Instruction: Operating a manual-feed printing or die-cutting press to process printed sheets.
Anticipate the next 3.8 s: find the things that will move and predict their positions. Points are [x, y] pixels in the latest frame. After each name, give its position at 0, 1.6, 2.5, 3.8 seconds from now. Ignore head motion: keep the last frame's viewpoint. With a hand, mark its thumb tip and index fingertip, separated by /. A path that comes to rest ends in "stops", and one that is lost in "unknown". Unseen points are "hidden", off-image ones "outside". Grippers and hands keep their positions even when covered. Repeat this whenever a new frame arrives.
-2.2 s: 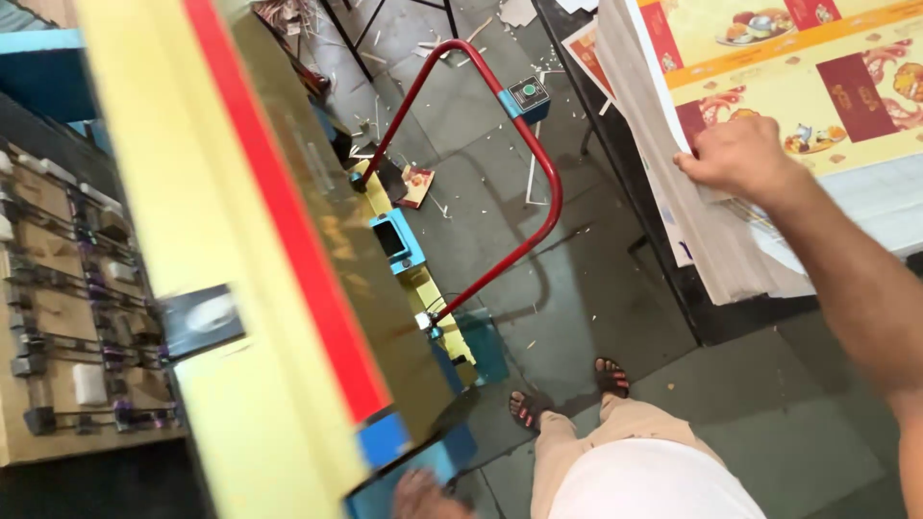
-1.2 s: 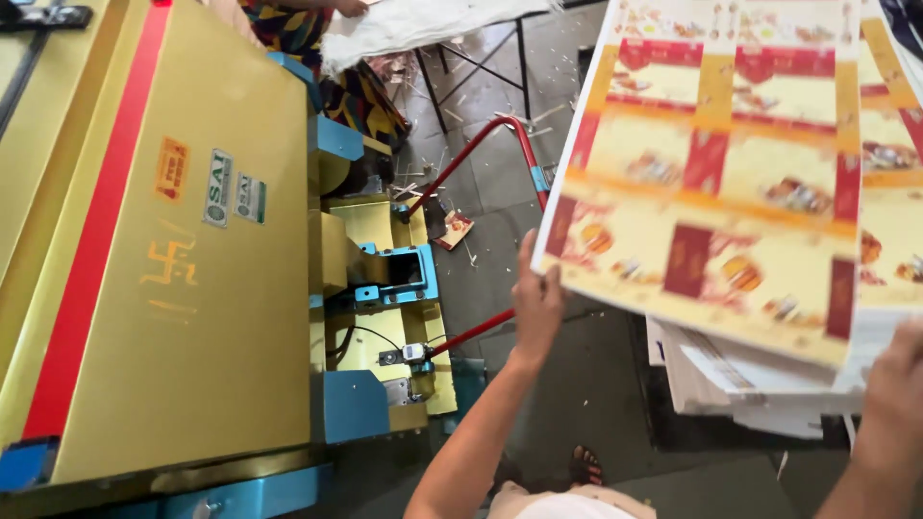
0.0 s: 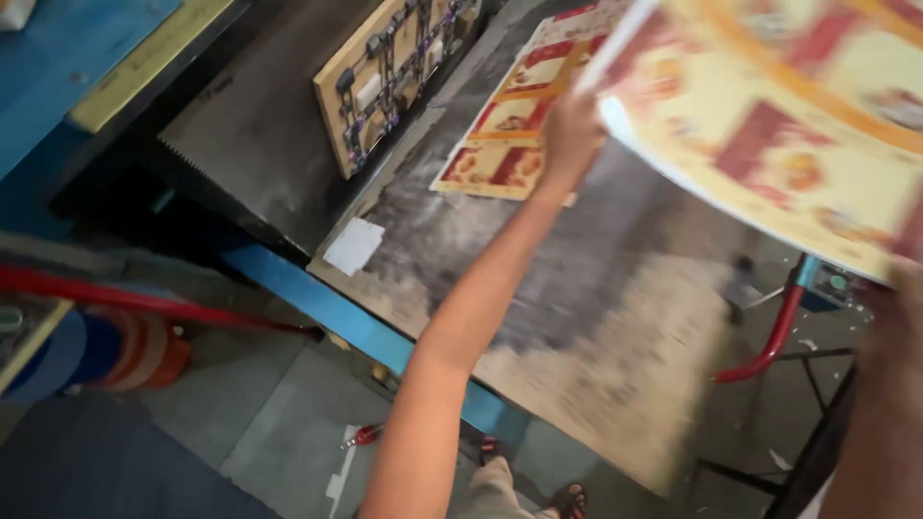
yellow and red printed sheet: [786, 115] hidden hidden [540, 110]
yellow and red printed sheet: hidden outside outside [828, 148]
right hand: [843, 247]/[835, 236] outside outside unknown

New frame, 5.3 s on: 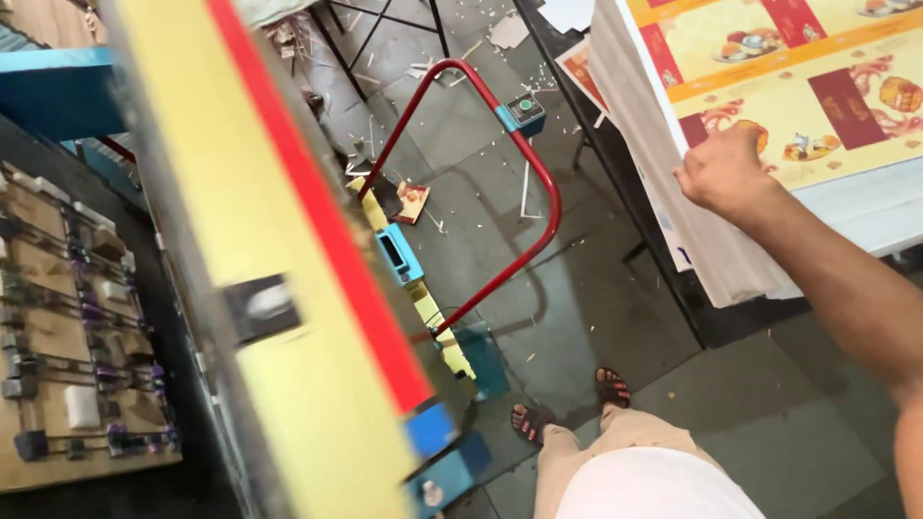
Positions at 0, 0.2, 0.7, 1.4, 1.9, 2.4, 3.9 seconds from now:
yellow and red printed sheet: [786, 65] [805, 70] [850, 80] outside [839, 82] [442, 106] hidden
left hand: [407, 494]/[404, 481] [493, 419]/[492, 406] [671, 245]/[674, 233] [750, 198]/[755, 209] [623, 216]/[594, 196] [361, 167]/[339, 155] outside
right hand: [684, 173]/[715, 173] [685, 168]/[706, 183] [684, 180]/[704, 178] [747, 168]/[757, 161] outside [617, 131]/[607, 132] [690, 193]/[719, 195]

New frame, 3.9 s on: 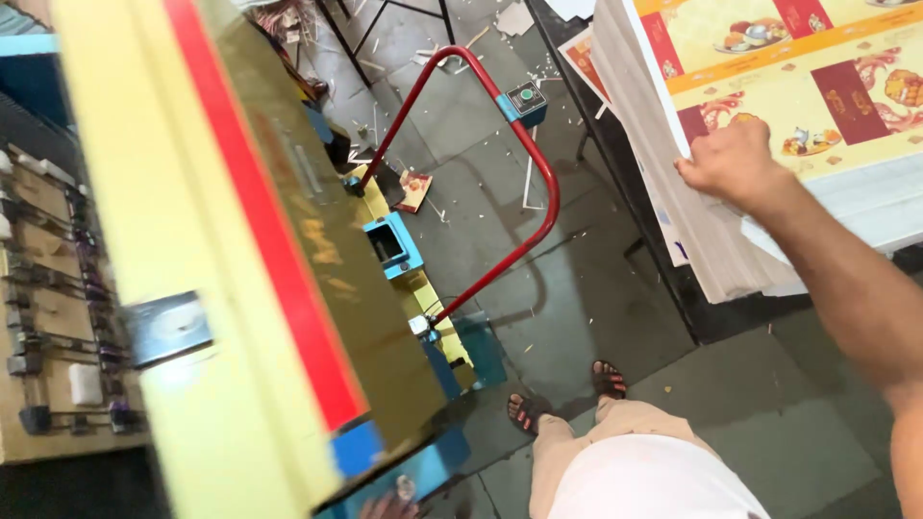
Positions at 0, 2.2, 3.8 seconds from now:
yellow and red printed sheet: [790, 61] [369, 58] hidden
left hand: [406, 501]/[401, 492] [276, 135]/[252, 119] [429, 455]/[424, 444]
right hand: [680, 165]/[710, 166] [551, 101]/[539, 91] [670, 171]/[696, 174]

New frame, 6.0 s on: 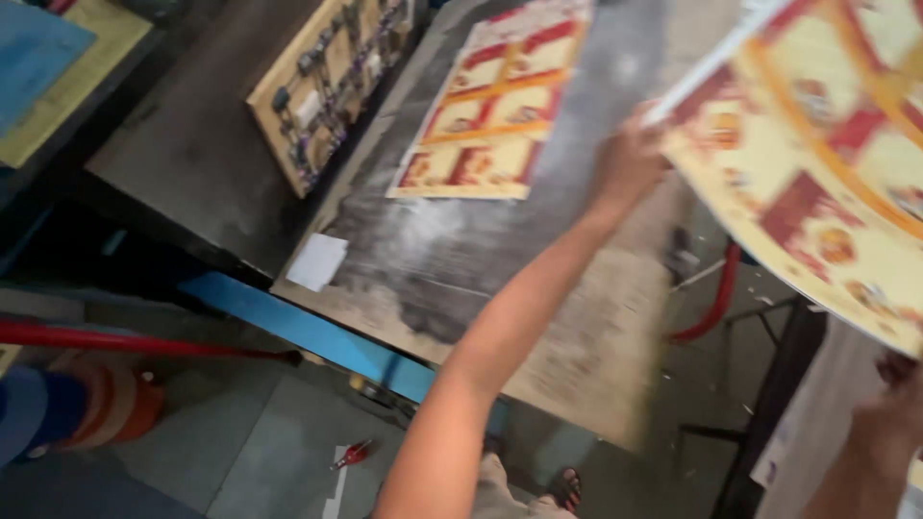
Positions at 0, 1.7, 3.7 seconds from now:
yellow and red printed sheet: [815, 151] hidden [473, 83]
yellow and red printed sheet: hidden outside [766, 78]
left hand: [673, 147]/[666, 110] [470, 384]/[475, 374] [629, 58]/[626, 31]

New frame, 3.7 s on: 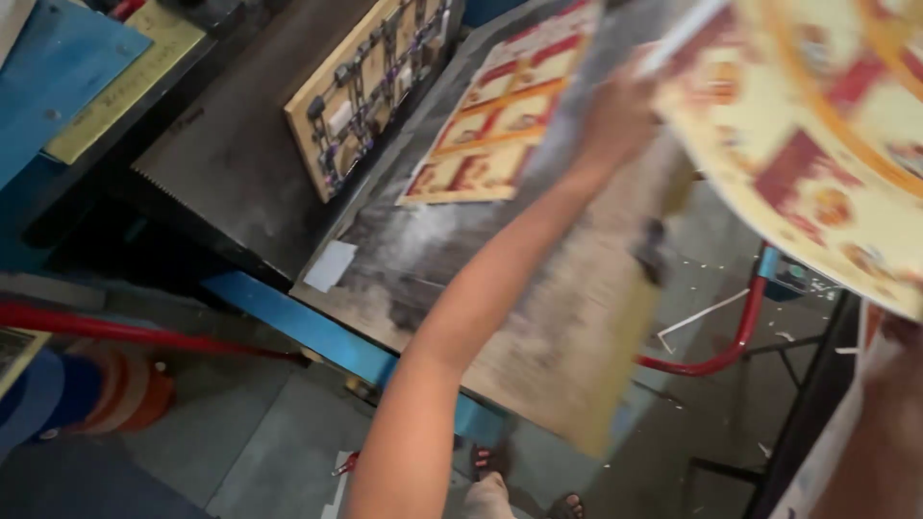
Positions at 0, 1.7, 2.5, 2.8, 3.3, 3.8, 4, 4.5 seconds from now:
yellow and red printed sheet: [815, 130] hidden hidden hidden hidden [496, 144] [496, 144] hidden
yellow and red printed sheet: hidden outside outside outside outside [790, 159] [624, 128] [602, 164]
left hand: [663, 98]/[661, 72] [403, 436]/[409, 429] outside [822, 469]/[811, 425] [832, 411]/[840, 395] [619, 113]/[621, 97] [480, 177]/[476, 162] [496, 236]/[496, 226]

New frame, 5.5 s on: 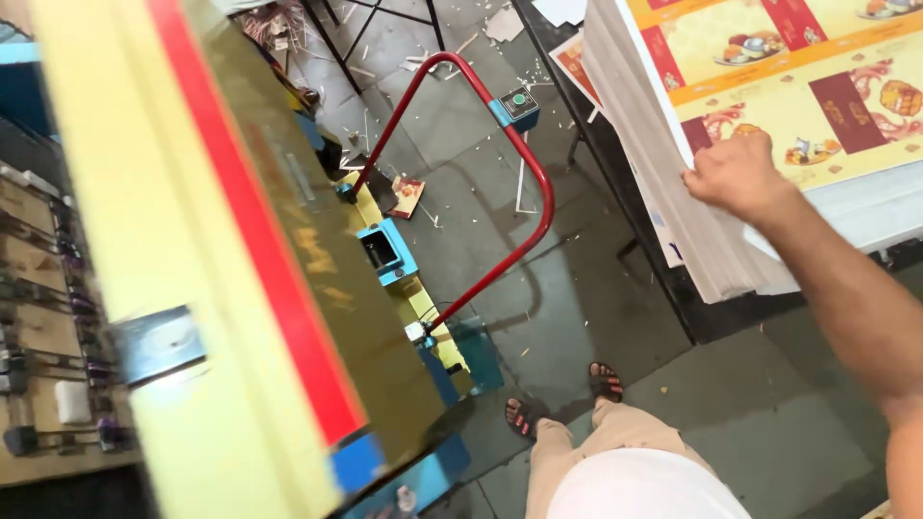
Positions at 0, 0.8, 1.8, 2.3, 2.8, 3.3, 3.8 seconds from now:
yellow and red printed sheet: [786, 69] [842, 12] [719, 86] [362, 72] [319, 167] [310, 194] hidden
right hand: [692, 173]/[718, 179] [737, 158]/[750, 150] unknown

